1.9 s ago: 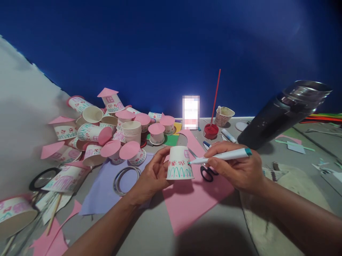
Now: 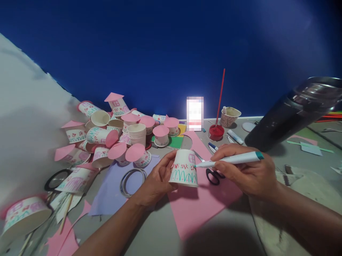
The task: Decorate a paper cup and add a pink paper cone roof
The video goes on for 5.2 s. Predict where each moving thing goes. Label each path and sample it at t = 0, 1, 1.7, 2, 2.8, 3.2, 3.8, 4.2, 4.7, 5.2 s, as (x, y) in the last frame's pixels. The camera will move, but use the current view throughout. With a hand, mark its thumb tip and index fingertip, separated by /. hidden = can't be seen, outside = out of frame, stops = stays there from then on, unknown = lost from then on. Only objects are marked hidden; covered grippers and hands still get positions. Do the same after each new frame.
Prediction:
white marker with teal end: (230, 160) (232, 158) (201, 154) (198, 158) (217, 156) (217, 163) (213, 165) stops
left hand: (184, 190)/(180, 152) (179, 186)/(179, 151) (187, 191)/(180, 153) (185, 191)/(181, 152) (174, 180)/(181, 156) (173, 181)/(179, 155) (174, 183)/(181, 157) stops
right hand: (214, 161)/(212, 166) (215, 158)/(214, 163) (193, 186)/(191, 147) (194, 185)/(186, 153) (211, 163)/(203, 156) (205, 164)/(205, 165) (202, 167)/(202, 167) (202, 167)/(203, 168) stops

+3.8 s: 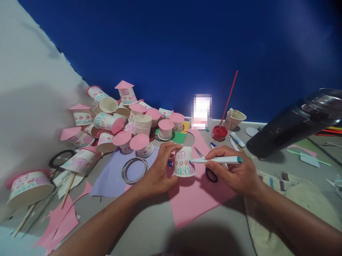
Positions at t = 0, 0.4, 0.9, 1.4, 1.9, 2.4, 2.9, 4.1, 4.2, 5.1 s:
decorated white paper cup: (184, 162) (185, 162) (185, 164) (185, 164) (184, 165) (184, 167) (184, 167) (185, 170) (186, 169) (187, 158)
white marker with teal end: (216, 160) (217, 160) (219, 160) (218, 160) (218, 166) (217, 167) (215, 169) (224, 160) (218, 155) (219, 144)
left hand: (175, 174)/(185, 149) (175, 175)/(186, 150) (175, 176)/(187, 151) (174, 176)/(187, 150) (176, 179)/(188, 152) (176, 180)/(188, 152) (176, 181)/(188, 153) (184, 184)/(190, 153) (184, 183)/(189, 150) (184, 178)/(183, 145)
right hand: (206, 160)/(206, 161) (207, 160)/(207, 161) (208, 160)/(208, 163) (208, 159)/(208, 163) (206, 166)/(207, 170) (206, 166)/(206, 171) (205, 169)/(206, 173) (211, 160)/(207, 158) (208, 160)/(204, 152) (210, 159)/(211, 139)

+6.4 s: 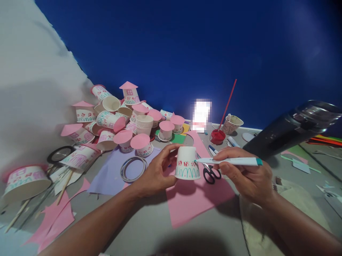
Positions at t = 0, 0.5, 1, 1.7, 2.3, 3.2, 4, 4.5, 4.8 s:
decorated white paper cup: (187, 163) (186, 161) (187, 167) (185, 164) (185, 166) (185, 168) stops
white marker with teal end: (229, 161) (239, 156) (204, 156) (226, 169) (222, 170) (219, 173) stops
left hand: (178, 180)/(185, 148) (180, 178)/(184, 148) (186, 185)/(181, 144) (179, 176)/(185, 149) (181, 179)/(185, 152) (183, 181)/(189, 154) (186, 182)/(189, 156) (182, 182)/(189, 155) (182, 182)/(189, 155)
right hand: (219, 162)/(215, 164) (227, 156)/(222, 153) (194, 183)/(193, 152) (214, 169)/(207, 165) (211, 170)/(207, 170) (208, 175)/(204, 175) (207, 171)/(204, 172) (208, 171)/(206, 174) (208, 172)/(206, 175)

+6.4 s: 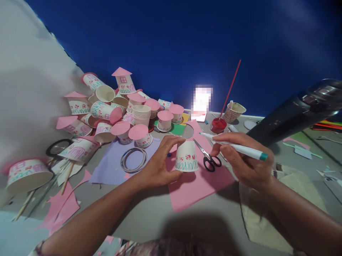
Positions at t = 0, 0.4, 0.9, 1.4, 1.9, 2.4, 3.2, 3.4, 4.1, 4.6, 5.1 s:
decorated white paper cup: (186, 156) (185, 161) (184, 160) (184, 148) (182, 146) (185, 144) (179, 141) (175, 142) (188, 144) (191, 151) (191, 151)
white marker with teal end: (235, 146) (199, 149) (196, 149) (204, 138) (221, 135) (236, 132) (234, 133) (242, 134) (237, 134) (252, 137) (228, 150)
blue marker cap: hidden hidden hidden hidden (168, 153) (168, 153) hidden hidden hidden hidden (176, 156)
left hand: (181, 169)/(188, 142) (190, 177)/(188, 140) (194, 181)/(185, 136) (184, 166)/(181, 136) (177, 160)/(180, 136) (182, 160)/(179, 132) (177, 161)/(177, 134) (173, 159)/(179, 138) (179, 153)/(191, 144) (167, 153)/(173, 155) (177, 158)/(178, 156)
right hand: (219, 146)/(212, 140) (192, 174)/(189, 143) (193, 172)/(189, 143) (203, 163)/(203, 126) (228, 139)/(213, 135) (224, 135)/(219, 129) (216, 135)/(212, 133) (222, 135)/(214, 133) (220, 135)/(213, 131) (229, 131)/(220, 135) (212, 155)/(205, 153)

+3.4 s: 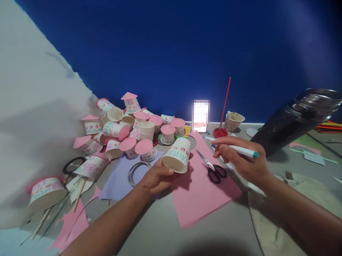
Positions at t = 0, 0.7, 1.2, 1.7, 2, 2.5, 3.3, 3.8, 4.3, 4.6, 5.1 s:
decorated white paper cup: (177, 155) (191, 156) (194, 163) (194, 163) (194, 163) (194, 163) (194, 163) (194, 163) (193, 163) (198, 179) (197, 171)
white marker with teal end: (232, 146) (228, 147) (240, 149) (219, 162) (214, 165) (213, 172) (242, 166) (235, 163) stops
blue marker cap: hidden hidden hidden (179, 168) (183, 171) (187, 176) (227, 152) (222, 152) stops
left hand: (176, 172)/(182, 150) (183, 165)/(193, 156) (172, 166)/(178, 168) (181, 171)/(181, 168) (186, 175)/(186, 171) (190, 178)/(190, 177) (178, 162)/(179, 163) (201, 136)/(201, 132) (199, 165)/(195, 151) (195, 168)/(197, 163) (192, 183)/(199, 155)
right hand: (220, 147)/(212, 145) (218, 147)/(211, 143) (225, 143)/(218, 146) (212, 166)/(205, 165) (210, 169)/(203, 168) (202, 174)/(196, 177) (239, 171)/(231, 163) (242, 178)/(235, 173) (225, 172)/(219, 172) (210, 195)/(204, 149) (200, 182)/(198, 154)

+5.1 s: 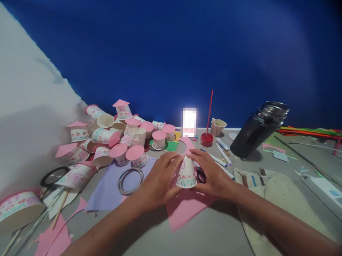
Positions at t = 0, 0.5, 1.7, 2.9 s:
decorated white paper cup: (186, 172) (110, 178) (102, 184) (102, 184)
black-handled scissors: (200, 171) (202, 169) (215, 166) (213, 165)
large pink paper sheet: (187, 195) (187, 195) (186, 187) (195, 211)
left hand: (182, 185)/(188, 157) (109, 191)/(94, 170) (178, 237)/(179, 212) (205, 250)/(205, 202)
right hand: (190, 183)/(187, 156) (204, 178)/(205, 176) (220, 170)/(224, 172) (217, 168)/(219, 167)

